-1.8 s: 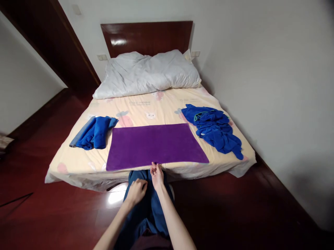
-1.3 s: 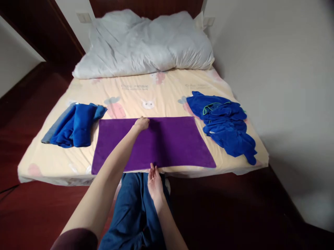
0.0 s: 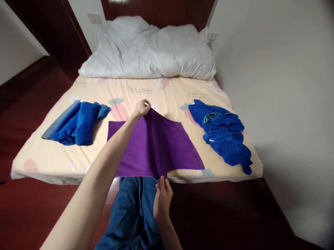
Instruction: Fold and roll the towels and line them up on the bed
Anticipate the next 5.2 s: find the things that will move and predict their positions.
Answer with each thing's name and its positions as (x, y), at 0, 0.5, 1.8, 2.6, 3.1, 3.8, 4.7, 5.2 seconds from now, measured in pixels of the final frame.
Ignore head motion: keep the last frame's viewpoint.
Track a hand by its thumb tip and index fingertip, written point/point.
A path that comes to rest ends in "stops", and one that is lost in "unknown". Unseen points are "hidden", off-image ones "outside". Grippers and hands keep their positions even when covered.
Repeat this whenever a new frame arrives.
purple towel: (154, 144) (165, 141) (138, 100) (147, 144) (148, 146) (150, 144) (150, 141) (150, 141)
left hand: (150, 107)/(151, 106) (108, 63)/(106, 66) (59, 83)/(71, 75) (116, 162)/(114, 158) (122, 151)/(119, 147) (129, 120)/(130, 120) (138, 125)/(136, 118) (129, 153)/(130, 143)
right hand: (162, 177)/(159, 181) (236, 143)/(236, 135) (216, 94)/(216, 94) (176, 165)/(179, 164) (175, 158)/(179, 157) (174, 121)/(175, 121) (163, 125)/(165, 119) (172, 153)/(173, 143)

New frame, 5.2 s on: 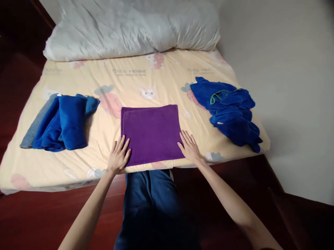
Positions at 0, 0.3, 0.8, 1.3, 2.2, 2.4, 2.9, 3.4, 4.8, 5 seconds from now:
left hand: (131, 150)/(130, 139) (130, 169)/(133, 159) (125, 162)/(130, 157) (123, 157)/(125, 155) (121, 154)/(122, 155) (122, 153)/(122, 154) (122, 152)/(122, 153) (124, 151)/(122, 150) (121, 159)/(126, 149) (120, 156)/(123, 151)
right hand: (178, 144)/(179, 132) (184, 158)/(180, 149) (187, 156)/(179, 149) (185, 148)/(182, 145) (186, 147)/(186, 149) (184, 146)/(186, 151) (184, 145)/(182, 147) (184, 144)/(185, 144) (186, 151)/(180, 143) (185, 148)/(182, 143)

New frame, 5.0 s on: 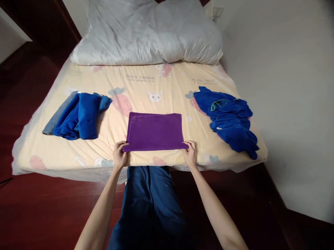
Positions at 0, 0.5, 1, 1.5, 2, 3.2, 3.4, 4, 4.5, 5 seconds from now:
purple towel: (155, 132) (155, 133) (155, 135) (155, 136) (156, 136) (155, 136) (155, 138) stops
left hand: (127, 149)/(130, 144) (127, 145)/(125, 143) (125, 146)/(124, 144) (126, 147)/(124, 145) (128, 149)/(131, 145) (127, 145)/(127, 144) (125, 144)/(124, 142) (126, 145)/(123, 141) (128, 148)/(132, 142) (132, 149)/(133, 140)
right hand: (186, 148)/(183, 143) (186, 145)/(185, 147) (187, 145)/(186, 149) (187, 146)/(186, 149) (187, 146)/(188, 142) (185, 145)/(185, 144) (185, 145)/(185, 144) (185, 144)/(187, 142) (185, 145)/(186, 143) (180, 150)/(179, 141)

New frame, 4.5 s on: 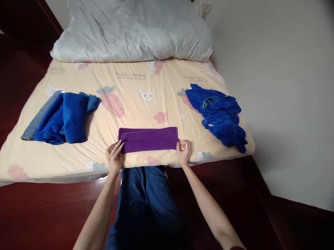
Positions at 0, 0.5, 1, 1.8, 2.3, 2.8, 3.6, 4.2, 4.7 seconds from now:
purple towel: (149, 140) (149, 140) (148, 141) (148, 144) (148, 143) (148, 143) (145, 141) (91, 110) (76, 115)
left hand: (120, 150)/(124, 143) (125, 151)/(125, 142) (119, 146)/(118, 145) (118, 143)/(117, 140) (141, 150)/(143, 139) (123, 148)/(131, 141) (125, 132)/(126, 134) (64, 93)/(67, 83) (34, 92)/(47, 87)
right hand: (179, 143)/(179, 141) (174, 149)/(172, 140) (178, 145)/(177, 142) (177, 141)/(178, 140) (163, 149)/(160, 139) (177, 146)/(167, 139) (167, 146)/(159, 138) (105, 138)/(109, 135) (88, 141)/(92, 139)

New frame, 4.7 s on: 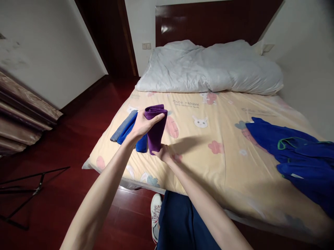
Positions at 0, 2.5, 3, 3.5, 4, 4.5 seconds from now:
purple towel: (156, 129) (150, 126) stops
blue towel: (313, 154) outside hidden hidden hidden hidden
left hand: (166, 115)/(162, 110) (205, 173)/(208, 167) (199, 193)/(205, 184) unknown
right hand: (152, 151)/(154, 150) outside unknown

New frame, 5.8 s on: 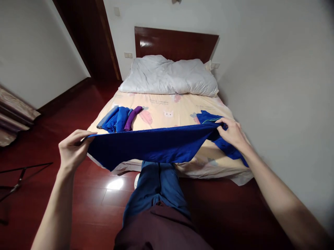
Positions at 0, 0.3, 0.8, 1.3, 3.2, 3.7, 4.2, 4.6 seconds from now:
blue towel: (154, 144) (157, 143) (162, 143) (166, 146) (173, 136) stops
left hand: (93, 135)/(95, 134) (95, 134)/(90, 130) (95, 130)/(96, 130) (98, 138)/(96, 138) (133, 142)/(134, 141) (139, 145)/(141, 142) (165, 144)/(166, 138) (160, 143)/(160, 136)
right hand: (220, 126)/(215, 124) (221, 128)/(219, 127) (229, 130)/(225, 129) (236, 138)/(233, 138) unknown

